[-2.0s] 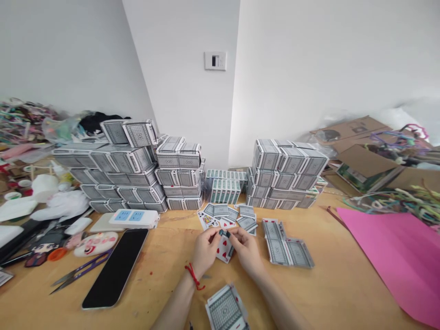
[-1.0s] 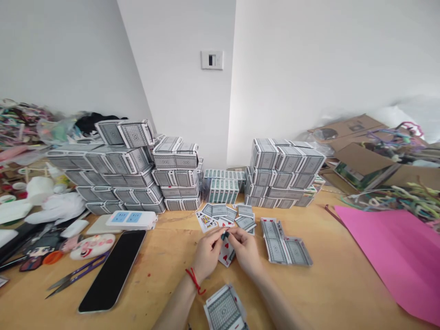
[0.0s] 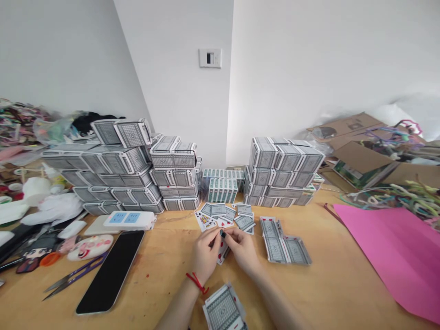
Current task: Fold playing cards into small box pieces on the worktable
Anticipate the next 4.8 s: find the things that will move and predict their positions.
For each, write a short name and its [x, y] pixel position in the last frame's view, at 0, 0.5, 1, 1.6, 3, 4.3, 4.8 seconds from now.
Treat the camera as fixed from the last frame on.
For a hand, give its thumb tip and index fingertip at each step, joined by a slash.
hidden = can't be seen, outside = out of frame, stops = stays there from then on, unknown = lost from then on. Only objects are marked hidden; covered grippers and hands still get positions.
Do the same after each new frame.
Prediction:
red hearts playing card: [223, 249] [220, 245] [219, 242] [218, 241] [226, 237] [221, 249] [227, 236]
right hand: [224, 234]/[221, 237] [223, 237]/[218, 236] [225, 241]/[218, 235] [224, 239]/[220, 236] [233, 228]/[231, 232] [223, 236]/[223, 241] [234, 228]/[233, 233]

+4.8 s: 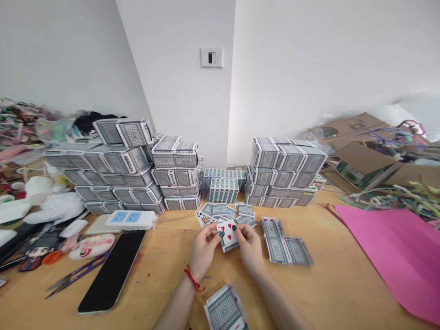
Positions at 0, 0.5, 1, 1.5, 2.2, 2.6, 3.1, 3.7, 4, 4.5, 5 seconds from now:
red hearts playing card: [228, 236] [224, 240] [225, 242] [225, 249] [227, 250] [225, 250] stops
left hand: [224, 235]/[222, 225] [218, 232]/[219, 231] [219, 233]/[221, 230] [220, 241]/[224, 236] [222, 242]/[225, 236] [219, 242]/[222, 235] [218, 243]/[223, 238] [217, 243]/[222, 240] [218, 242]/[221, 241] [223, 241]/[222, 241] [220, 244]/[221, 242]
right hand: [236, 228]/[234, 233] [231, 233]/[229, 234] [232, 235]/[231, 233] [232, 240]/[230, 239] [236, 241]/[237, 241] [234, 241]/[236, 243] [231, 244]/[229, 242] [231, 243]/[230, 244] [230, 242]/[229, 242] [231, 243]/[231, 244] [228, 245]/[228, 243]

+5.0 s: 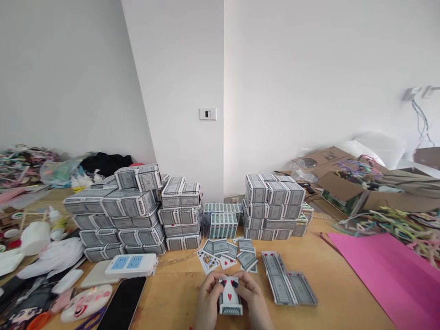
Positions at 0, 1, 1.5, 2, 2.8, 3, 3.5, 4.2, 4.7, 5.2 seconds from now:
left hand: [225, 285]/[227, 283] [226, 289]/[224, 285] [227, 288]/[225, 286] [223, 285]/[229, 280] [225, 286]/[227, 282] [228, 288]/[228, 286] [226, 289]/[226, 289] [228, 291]/[224, 292] [227, 289]/[232, 286] [226, 289]/[231, 289]

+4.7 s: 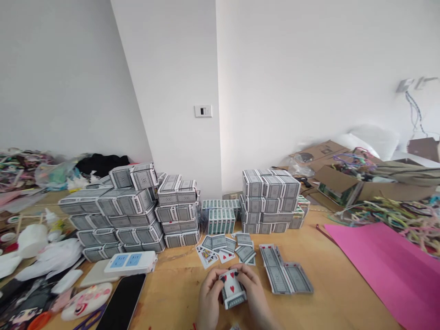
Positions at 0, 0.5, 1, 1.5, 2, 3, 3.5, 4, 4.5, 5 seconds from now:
left hand: [225, 282]/[230, 279] [224, 282]/[229, 282] [226, 282]/[230, 281] [228, 280]/[231, 282] [228, 277]/[230, 270] [231, 282]/[234, 271] [232, 282]/[235, 271] [227, 280]/[231, 270] [226, 278]/[230, 269] [222, 279]/[228, 277]
right hand: [236, 275]/[233, 272] [232, 279]/[231, 276] [230, 279]/[231, 279] [229, 276]/[225, 273] [232, 276]/[230, 277] [234, 272]/[233, 279] [233, 272]/[235, 281] [236, 273]/[232, 275] [235, 273]/[232, 270] [235, 276]/[234, 275]

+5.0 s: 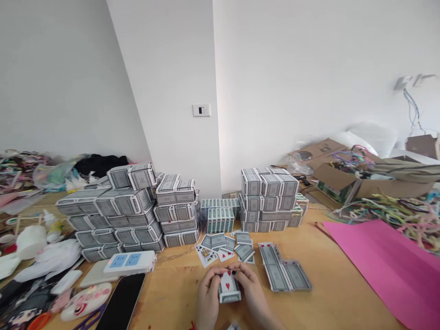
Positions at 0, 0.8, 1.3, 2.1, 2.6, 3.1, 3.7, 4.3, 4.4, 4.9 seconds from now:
left hand: [221, 277]/[227, 275] [220, 277]/[225, 279] [222, 276]/[227, 276] [222, 272]/[221, 269] [222, 272]/[223, 270] [223, 273]/[222, 277] [225, 274]/[225, 280] [228, 276]/[226, 281] [229, 276]/[227, 281] [228, 276]/[225, 286]
right hand: [234, 274]/[233, 273] [232, 275]/[234, 276] [234, 267]/[231, 274] [231, 270]/[229, 275] [229, 273]/[228, 277] [225, 279]/[224, 284] [224, 283]/[230, 291] [229, 285]/[233, 290] stops

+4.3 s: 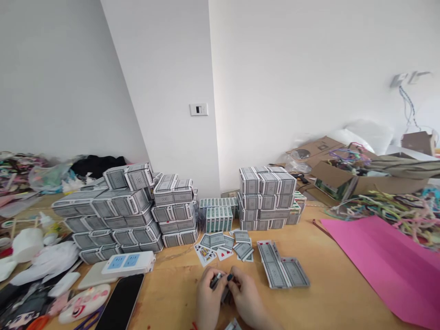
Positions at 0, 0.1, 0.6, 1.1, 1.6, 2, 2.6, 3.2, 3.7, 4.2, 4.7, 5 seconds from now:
right hand: [227, 283]/[232, 288] [228, 283]/[232, 288] [226, 281]/[230, 290] [227, 276]/[231, 285] [227, 274]/[228, 284] [227, 273]/[227, 284] [229, 267]/[231, 276] [229, 272]/[232, 279] [227, 273]/[231, 281] [225, 272]/[228, 282] [227, 271]/[227, 283] [228, 271]/[229, 278]

